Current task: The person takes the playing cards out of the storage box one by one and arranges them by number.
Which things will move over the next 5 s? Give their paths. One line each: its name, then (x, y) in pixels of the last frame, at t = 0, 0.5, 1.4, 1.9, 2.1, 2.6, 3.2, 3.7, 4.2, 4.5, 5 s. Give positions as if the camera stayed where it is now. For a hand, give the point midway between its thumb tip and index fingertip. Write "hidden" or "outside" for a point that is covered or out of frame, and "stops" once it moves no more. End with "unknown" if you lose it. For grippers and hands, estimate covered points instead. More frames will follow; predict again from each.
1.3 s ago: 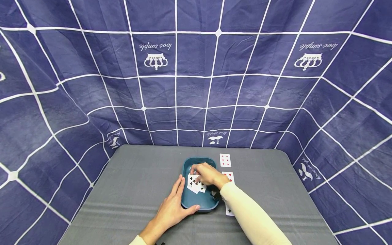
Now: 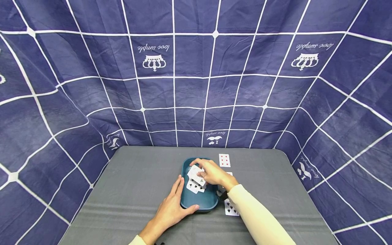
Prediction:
ten of clubs playing card: (197, 175) (199, 172) (202, 168) (204, 167) (206, 168) (212, 170) (224, 173) (236, 181) (246, 192) (250, 199) (250, 202)
right hand: (191, 171) (193, 173) (197, 171) (199, 169) (201, 170) (207, 172) (220, 175) (233, 184) (241, 194) (245, 200) (245, 205)

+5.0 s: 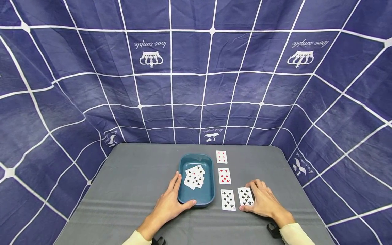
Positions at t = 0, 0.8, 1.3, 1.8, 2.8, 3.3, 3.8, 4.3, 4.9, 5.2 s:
right hand: (241, 200) (243, 203) (244, 203) (241, 198) (221, 181) (206, 178) (196, 177) (190, 180) (188, 184) (188, 185)

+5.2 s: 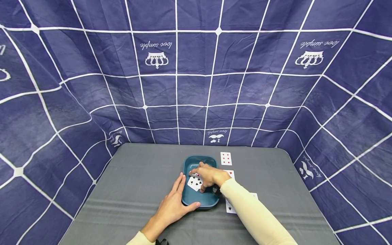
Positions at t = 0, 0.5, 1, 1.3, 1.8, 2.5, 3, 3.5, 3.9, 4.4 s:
eight of spades playing card: (195, 182) (196, 182) (196, 182) (196, 181) (196, 176) (197, 173) (199, 170) (204, 168) (211, 169) (218, 169)
right hand: (192, 186) (193, 187) (193, 188) (192, 187) (191, 182) (192, 176) (194, 174) (199, 172) (206, 172) (213, 171)

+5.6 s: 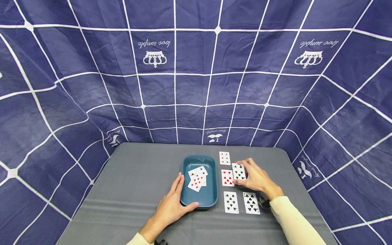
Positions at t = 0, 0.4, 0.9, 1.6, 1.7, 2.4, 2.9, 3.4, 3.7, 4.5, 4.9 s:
right hand: (234, 173) (238, 177) (240, 180) (240, 180) (240, 181) (240, 180) (237, 175) (233, 171) (228, 170) (203, 173) (195, 177)

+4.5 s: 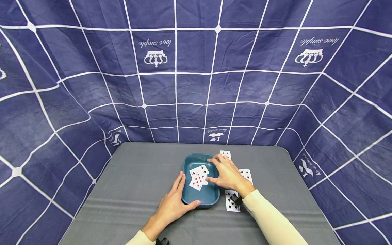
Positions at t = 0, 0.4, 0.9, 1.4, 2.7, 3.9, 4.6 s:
ten of diamonds playing card: (198, 180) (198, 180) (196, 180) (196, 179) (197, 177) (205, 176) (213, 176)
right hand: (204, 172) (197, 176) (193, 182) (193, 183) (193, 182) (202, 179) (210, 180)

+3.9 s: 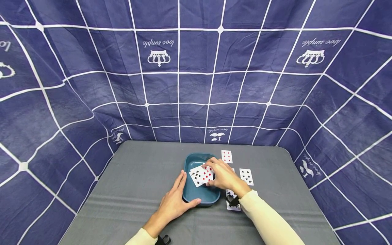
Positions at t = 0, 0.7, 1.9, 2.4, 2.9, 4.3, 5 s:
ten of diamonds playing card: (206, 174) (214, 175) (244, 182) (261, 190) (270, 198) stops
right hand: (203, 178) (211, 179) (240, 187) (258, 197) (269, 206) (267, 202) (246, 185)

